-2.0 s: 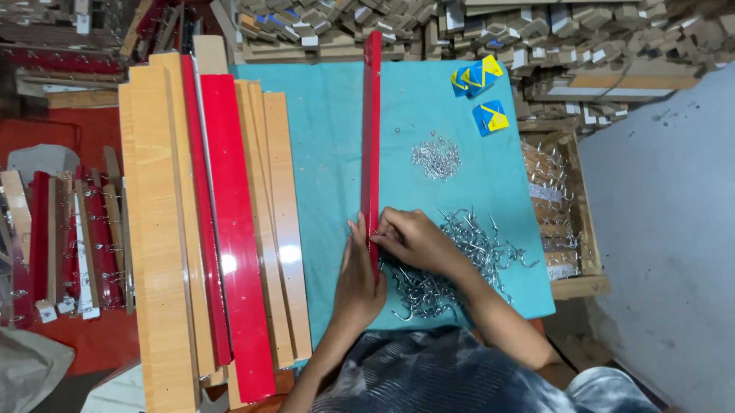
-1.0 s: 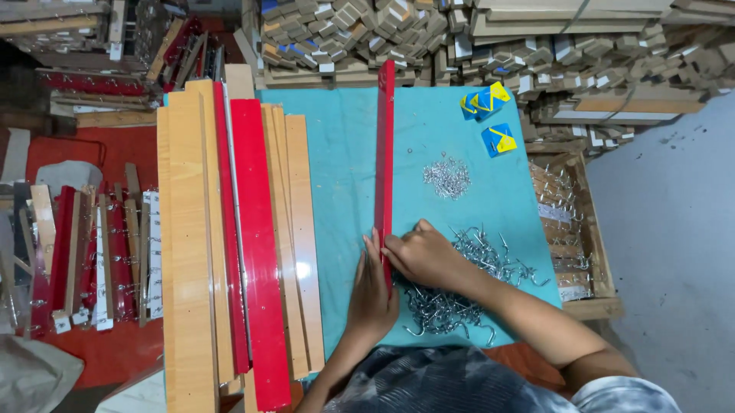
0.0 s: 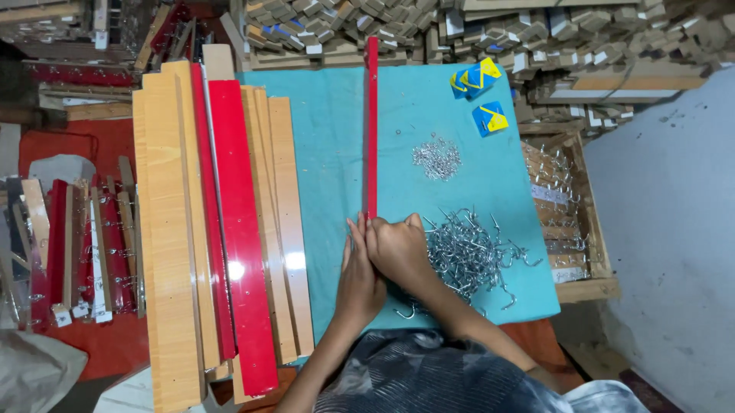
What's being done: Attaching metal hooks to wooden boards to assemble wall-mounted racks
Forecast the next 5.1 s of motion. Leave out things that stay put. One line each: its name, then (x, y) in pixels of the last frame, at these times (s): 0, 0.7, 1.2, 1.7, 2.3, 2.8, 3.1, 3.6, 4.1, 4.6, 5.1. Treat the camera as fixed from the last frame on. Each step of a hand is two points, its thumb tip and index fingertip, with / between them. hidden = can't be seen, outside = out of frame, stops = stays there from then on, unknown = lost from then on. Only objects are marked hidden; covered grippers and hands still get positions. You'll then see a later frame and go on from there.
metal hook: hidden hidden (425, 224) (419, 207) (391, 219) (374, 239) (374, 240) (373, 250) (378, 254) (370, 258) (370, 258)
metal hook: hidden hidden hidden hidden hidden (379, 210) (379, 210) (379, 210) (379, 210) (381, 213) (380, 181)
left hand: (375, 278)/(352, 222) (351, 249)/(326, 216) (391, 268)/(350, 212) (381, 260)/(348, 206) (379, 259)/(346, 207) (379, 259)/(347, 207) (380, 261)/(348, 208) (374, 260)/(346, 211) (378, 261)/(349, 211) (375, 268)/(355, 216) (376, 266)/(358, 216)
right hand: (368, 225)/(377, 239) (422, 247)/(420, 240) (427, 225)/(430, 219) (424, 216)/(422, 201) (393, 232)/(392, 224) (374, 250)/(376, 238) (375, 251)/(376, 240) (371, 260)/(375, 251) (378, 267)/(377, 252) (389, 216)/(388, 210) (371, 194)/(370, 191)

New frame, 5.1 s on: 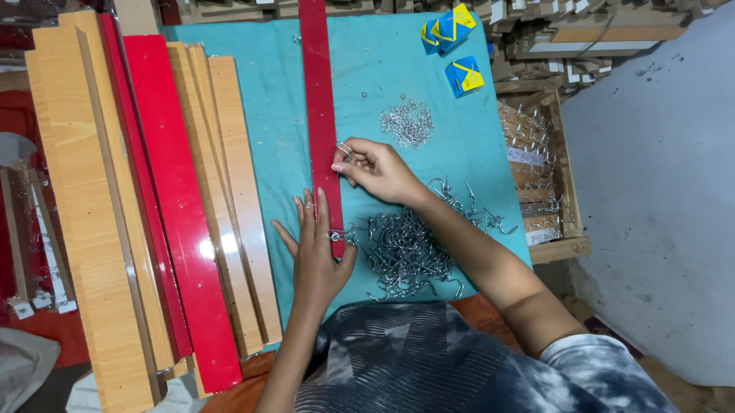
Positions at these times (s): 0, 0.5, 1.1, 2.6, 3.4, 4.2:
metal hook: (338, 235) (337, 236) (337, 235) (312, 234) (338, 241) (338, 242)
metal hook: (345, 150) (339, 157) (343, 159) (313, 171) (333, 182) (332, 182)
metal hook: hidden hidden hidden (358, 237) (345, 116) (339, 111)
left hand: (345, 243)/(321, 191) (346, 244)/(320, 190) (347, 244)/(319, 189) (330, 245)/(303, 190) (343, 250)/(320, 197) (342, 248)/(318, 195)
right hand: (335, 166)/(334, 162) (331, 164)/(330, 165) (333, 164)/(336, 165) (358, 243)/(348, 227) (341, 121)/(336, 113) (333, 107)/(334, 106)

